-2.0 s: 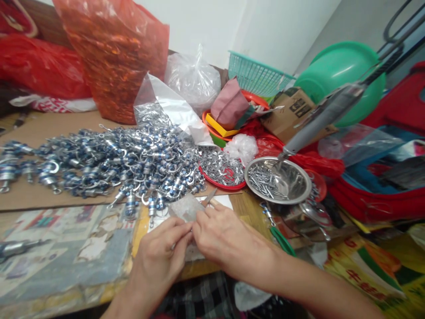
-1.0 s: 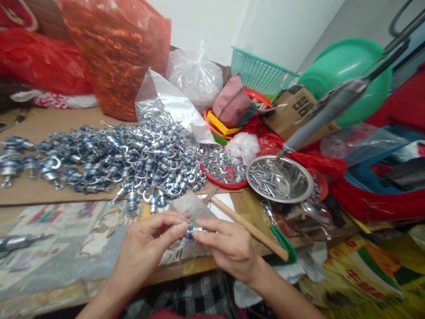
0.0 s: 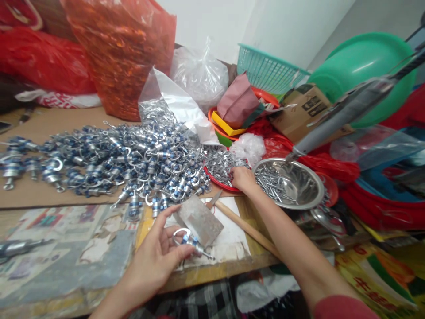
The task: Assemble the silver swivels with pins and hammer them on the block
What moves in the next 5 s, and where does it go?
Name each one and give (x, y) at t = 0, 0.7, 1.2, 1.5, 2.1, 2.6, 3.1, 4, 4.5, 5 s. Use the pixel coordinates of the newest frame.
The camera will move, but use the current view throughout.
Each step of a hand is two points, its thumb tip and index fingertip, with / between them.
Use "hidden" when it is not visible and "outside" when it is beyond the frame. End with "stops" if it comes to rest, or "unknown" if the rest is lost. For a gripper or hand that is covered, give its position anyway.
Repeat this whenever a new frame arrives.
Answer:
wooden-handled hammer: (242, 224) (242, 224) (242, 224) (242, 224) (245, 227) (243, 243) (247, 235) stops
left hand: (195, 240)/(180, 208) (195, 241)/(181, 206) (194, 242)/(181, 206) (195, 242)/(182, 207) (194, 243)/(181, 207) (194, 243)/(186, 215) (192, 236)/(196, 240) (194, 248)/(197, 231) (190, 242)/(193, 243) (194, 245)/(182, 215)
right hand: (228, 177)/(231, 174) (200, 231)/(196, 229) (191, 231)/(183, 230) (197, 224)/(189, 225) (251, 240)/(241, 220) (247, 248)/(236, 230) (235, 178)/(232, 177) (202, 248)/(200, 246) (214, 274)/(194, 264) (201, 242)/(196, 238)

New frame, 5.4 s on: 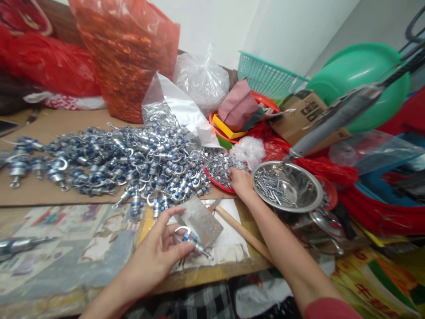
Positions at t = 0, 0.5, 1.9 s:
left hand: (195, 238)/(186, 211) (190, 239)/(180, 216) (190, 241)/(179, 218)
right hand: (233, 179)/(229, 174) (204, 216)/(202, 217) (236, 230)/(233, 222)

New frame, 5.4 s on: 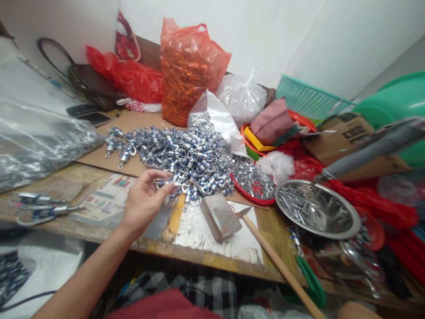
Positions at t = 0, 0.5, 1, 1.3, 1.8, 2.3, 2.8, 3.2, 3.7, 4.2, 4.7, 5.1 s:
silver and blue swivel hook: (161, 183) (187, 218) (190, 218) (191, 219) (214, 218) (213, 214) (217, 217) (214, 222) (216, 226) (218, 233) (216, 228) (216, 224)
left hand: (175, 184)/(170, 178) (188, 219)/(192, 208) (189, 220)/(191, 211) (188, 219)/(189, 214) (212, 220)/(208, 206) (215, 219)/(219, 214) (211, 211)/(214, 213) (212, 213)/(214, 220) (218, 215)/(217, 220) (219, 225)/(210, 199) (217, 219)/(209, 192) (217, 219)/(206, 191)

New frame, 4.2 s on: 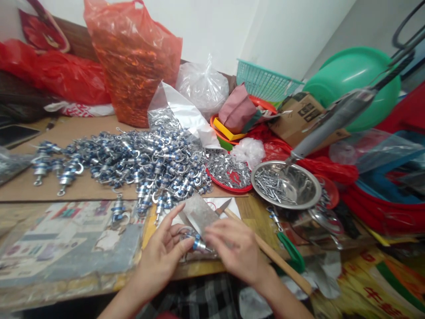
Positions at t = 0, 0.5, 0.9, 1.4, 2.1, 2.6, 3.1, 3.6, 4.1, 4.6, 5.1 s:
wooden-handled hammer: (259, 242) (259, 242) (259, 242) (259, 242) (259, 242) (259, 242) (247, 231) (245, 233) (237, 219) (243, 219) (243, 219)
silver and blue swivel hook: (196, 242) (194, 236) (193, 232) (194, 232) (193, 232) (192, 233) (194, 233) (194, 233) (194, 231) (196, 227) (190, 224)
left hand: (194, 233)/(184, 205) (193, 226)/(183, 198) (192, 226)/(179, 197) (192, 226)/(181, 198) (192, 226)/(181, 197) (191, 226)/(175, 195) (191, 227)/(174, 195) (191, 227)/(173, 195) (190, 226)/(185, 200) (190, 228)/(194, 218) (188, 227)/(190, 220)
right hand: (211, 227)/(205, 227) (233, 177)/(232, 174) (205, 225)/(195, 227) (201, 223)/(195, 227) (194, 221)/(186, 224) (194, 223)/(190, 228) (237, 224)/(236, 213) (235, 242)/(223, 218) (226, 216)/(221, 198) (227, 171)/(229, 168) (196, 222)/(189, 223)

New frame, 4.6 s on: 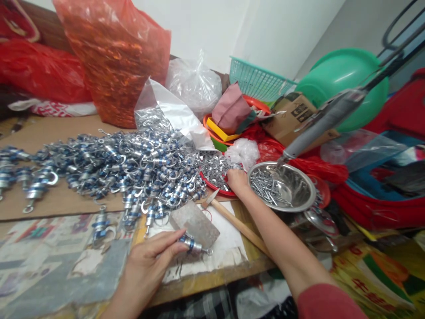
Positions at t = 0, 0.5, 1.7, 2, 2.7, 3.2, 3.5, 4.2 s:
wooden-handled hammer: (240, 227) (240, 227) (240, 227) (240, 227) (240, 227) (240, 227) (237, 228) (240, 251)
silver and blue swivel hook: (191, 243) (183, 240) (185, 259) (188, 252) (186, 246) stops
left hand: (184, 244)/(188, 232) (181, 243)/(184, 234) (181, 253)/(185, 243) (185, 247)/(174, 217) (186, 242)/(174, 208) stops
right hand: (222, 174)/(224, 171) (190, 238)/(182, 240) (193, 270)/(185, 263) (218, 198)/(214, 199) (208, 210)/(204, 209) (182, 236)/(174, 234) (218, 215)/(214, 206) (247, 262)/(225, 243)

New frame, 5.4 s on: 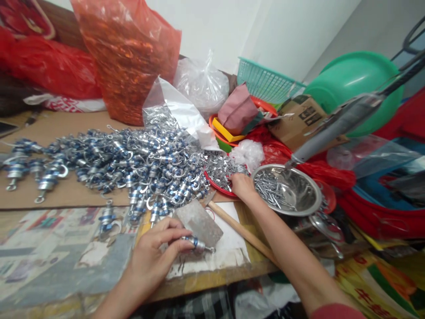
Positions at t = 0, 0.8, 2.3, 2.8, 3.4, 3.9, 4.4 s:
left hand: (190, 238)/(195, 236) (191, 243)/(195, 229) (195, 241)/(182, 211) (190, 242)/(176, 203) stops
right hand: (228, 181)/(229, 179) (194, 241)/(189, 243) (235, 184)/(228, 180) (229, 181)/(224, 177) (191, 231)/(183, 218) (189, 229)/(178, 210) (237, 229)/(234, 222)

